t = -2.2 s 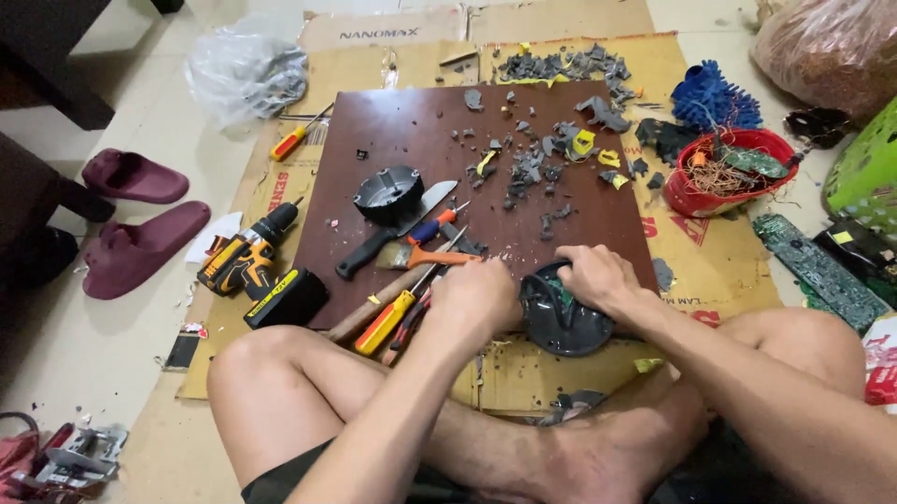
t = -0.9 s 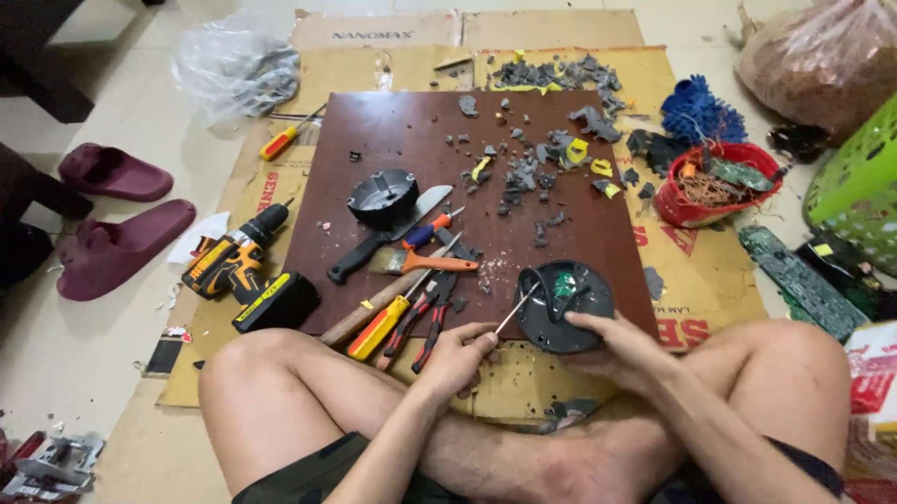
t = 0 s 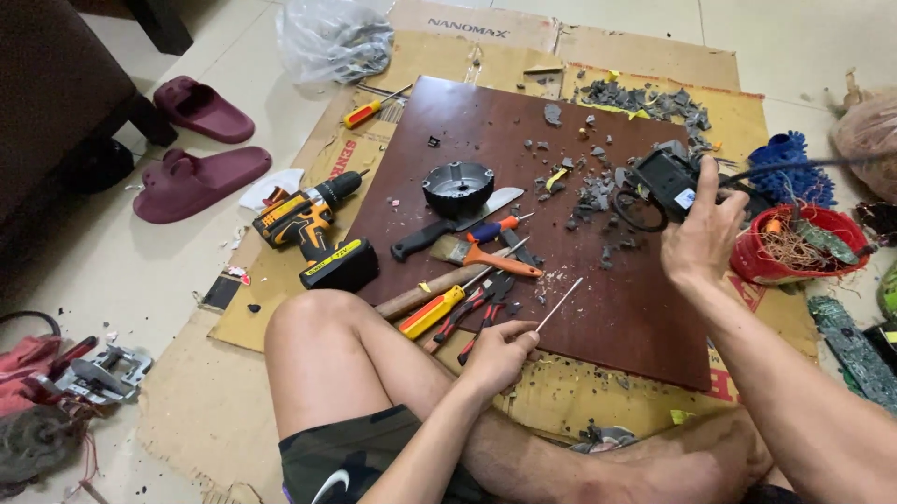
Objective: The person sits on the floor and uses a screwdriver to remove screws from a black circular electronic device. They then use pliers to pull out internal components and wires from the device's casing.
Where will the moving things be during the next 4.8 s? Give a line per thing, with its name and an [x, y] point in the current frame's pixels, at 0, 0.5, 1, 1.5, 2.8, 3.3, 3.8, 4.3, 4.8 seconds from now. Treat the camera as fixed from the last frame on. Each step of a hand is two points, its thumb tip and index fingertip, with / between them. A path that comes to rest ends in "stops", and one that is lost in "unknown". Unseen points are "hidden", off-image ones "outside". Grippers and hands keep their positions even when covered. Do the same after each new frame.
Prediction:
black circular electronic device: [669, 185] [663, 292] [648, 316] [636, 309] [639, 319] [641, 318] [648, 316] [643, 315] [646, 307]
long screwdriver with dark purple handle: [540, 328] [571, 300] [598, 340] hidden [571, 330] [577, 340] [614, 351] [579, 340] [592, 352]
left hand: [535, 332]/[542, 325] [570, 335]/[567, 297] [583, 361]/[593, 366] [577, 336]/[569, 337] [559, 330]/[569, 323] [568, 343]/[570, 334] [610, 366]/[611, 352] [568, 345]/[571, 347] [592, 378]/[599, 370]
right hand: [693, 233]/[708, 157] [677, 309]/[689, 272] [639, 310]/[684, 298] [632, 321]/[671, 280] [634, 333]/[640, 272] [633, 335]/[635, 271] [649, 329]/[664, 277] [637, 327]/[652, 273] [639, 320]/[656, 266]

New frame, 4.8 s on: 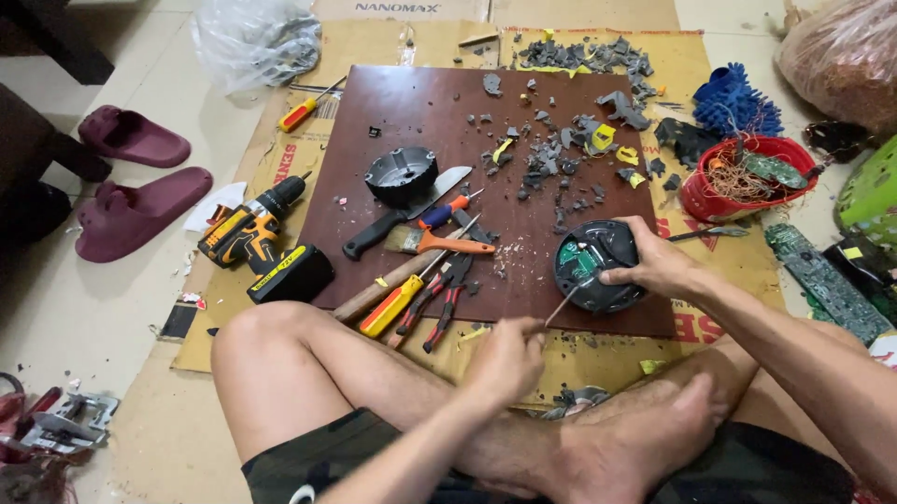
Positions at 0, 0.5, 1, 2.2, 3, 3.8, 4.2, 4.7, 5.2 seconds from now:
black circular electronic device: [601, 266] [594, 270] [589, 269] [585, 275] [588, 278] [587, 282] [586, 283] [586, 288] [600, 275]
long screwdriver with dark purple handle: [547, 321] [538, 313] [537, 308] [535, 301] [518, 302] [556, 313] [550, 315] [536, 314] [574, 312]
left hand: [548, 346]/[557, 337] [528, 320]/[535, 315] [531, 325]/[541, 319] [524, 305]/[531, 303] [507, 304]/[519, 302] [540, 343]/[551, 325] [532, 349]/[549, 326] [521, 318]/[530, 314] [559, 348]/[576, 337]
right hand: [595, 280]/[607, 224] [590, 287]/[600, 229] [589, 285]/[607, 231] [587, 287]/[602, 233] [583, 293]/[595, 234] [589, 288]/[582, 254] [592, 299]/[577, 278] [580, 307]/[594, 242] [602, 286]/[628, 238]

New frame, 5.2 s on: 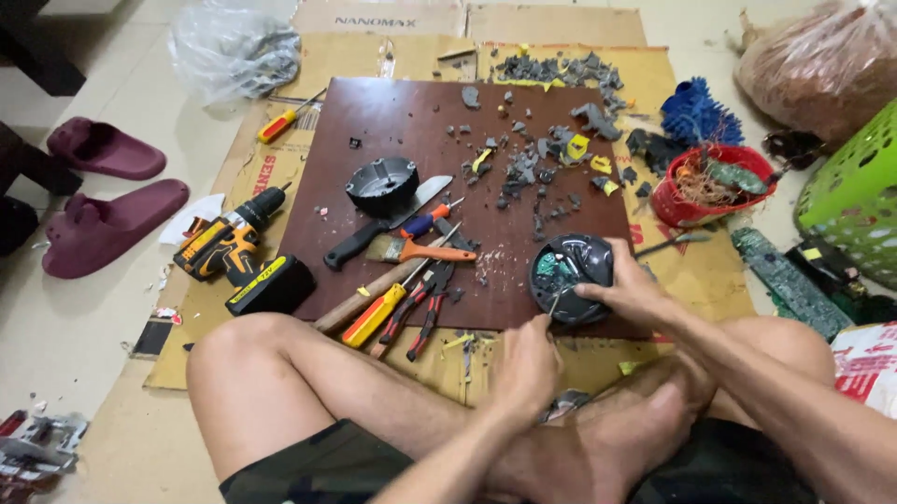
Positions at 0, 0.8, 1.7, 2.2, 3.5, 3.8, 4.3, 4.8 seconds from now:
long screwdriver with dark purple handle: [549, 316] [531, 305] [551, 327] [533, 303] [505, 366] stops
red and black pliers: [422, 304] [422, 304] [422, 304] [422, 304] [439, 288] [434, 295] [449, 313] [462, 299]
left hand: [536, 352]/[552, 341] [520, 313]/[530, 306] [538, 333]/[547, 325] [512, 308]/[525, 309] [445, 317]/[432, 312] [421, 322]/[409, 300] [423, 328]/[422, 314] [447, 317]/[439, 301]
right hand: [576, 291]/[600, 244] [567, 294]/[582, 241] [584, 294]/[620, 256] [579, 288]/[606, 245] [564, 280]/[556, 266] [568, 283]/[568, 270] [563, 275]/[568, 277] [565, 277]/[577, 275]

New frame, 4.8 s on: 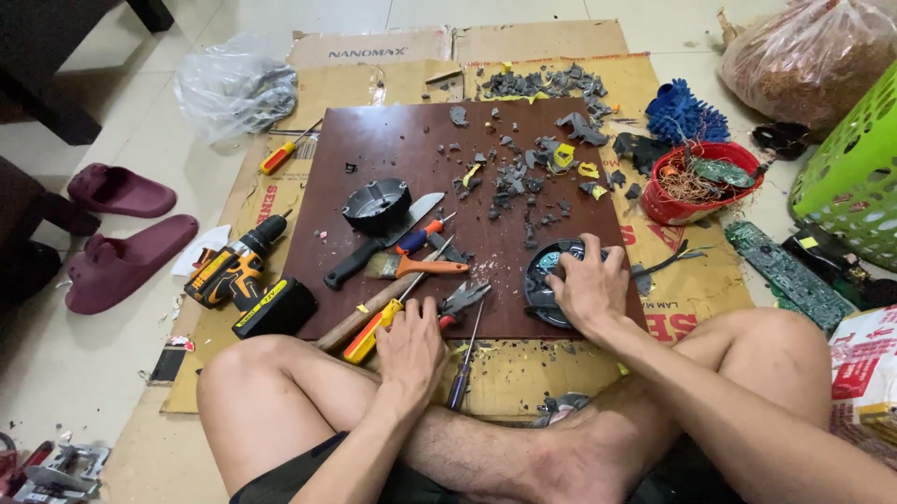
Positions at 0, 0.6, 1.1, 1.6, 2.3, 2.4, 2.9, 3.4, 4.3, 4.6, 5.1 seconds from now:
long screwdriver with dark purple handle: [469, 350] [469, 350] [469, 350] [469, 350] [469, 350] [469, 350] [469, 350] [469, 350] [469, 350] [466, 339] [483, 333]
red and black pliers: [451, 309] [498, 287] [509, 292] [533, 304] [524, 334] [521, 340] [513, 350] [442, 349] [427, 310] stops
left hand: [440, 328]/[431, 313] [483, 292]/[477, 273] [496, 297]/[488, 283] [538, 297]/[518, 313] [541, 326]/[540, 345] [536, 334]/[532, 348] [533, 345]/[534, 350] [456, 339]/[456, 347] [451, 339]/[441, 313] [460, 360]/[457, 354] [478, 352]/[493, 333]
right hand: [552, 282]/[564, 280] [581, 251]/[582, 248] [573, 255]/[571, 253] [576, 248]/[578, 255] [592, 248]/[593, 257] [581, 251]/[594, 237] [587, 268]/[587, 261] [680, 172]/[679, 180] [547, 271]/[574, 246] [547, 255]/[574, 254] [549, 268]/[576, 255]

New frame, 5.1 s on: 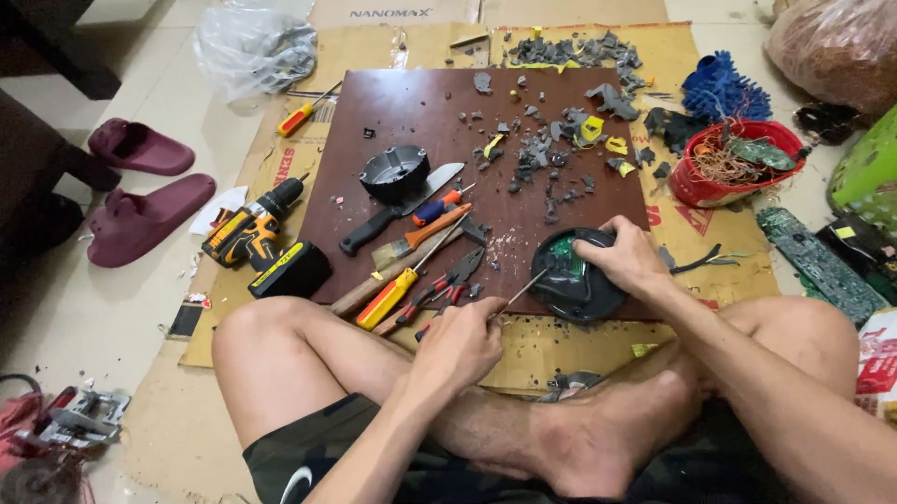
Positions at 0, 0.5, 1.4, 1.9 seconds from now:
black circular electronic device: [579, 274] [578, 265] [574, 262] [583, 244]
long screwdriver with dark purple handle: [502, 307] [504, 298] [504, 279] [531, 273]
left hand: [496, 325]/[511, 307] [500, 311]/[514, 310] [504, 296]/[511, 309] [517, 309]/[532, 300]
right hand: [572, 245]/[600, 234] [568, 248]/[599, 223] [561, 245]/[591, 220] [582, 222]/[615, 207]

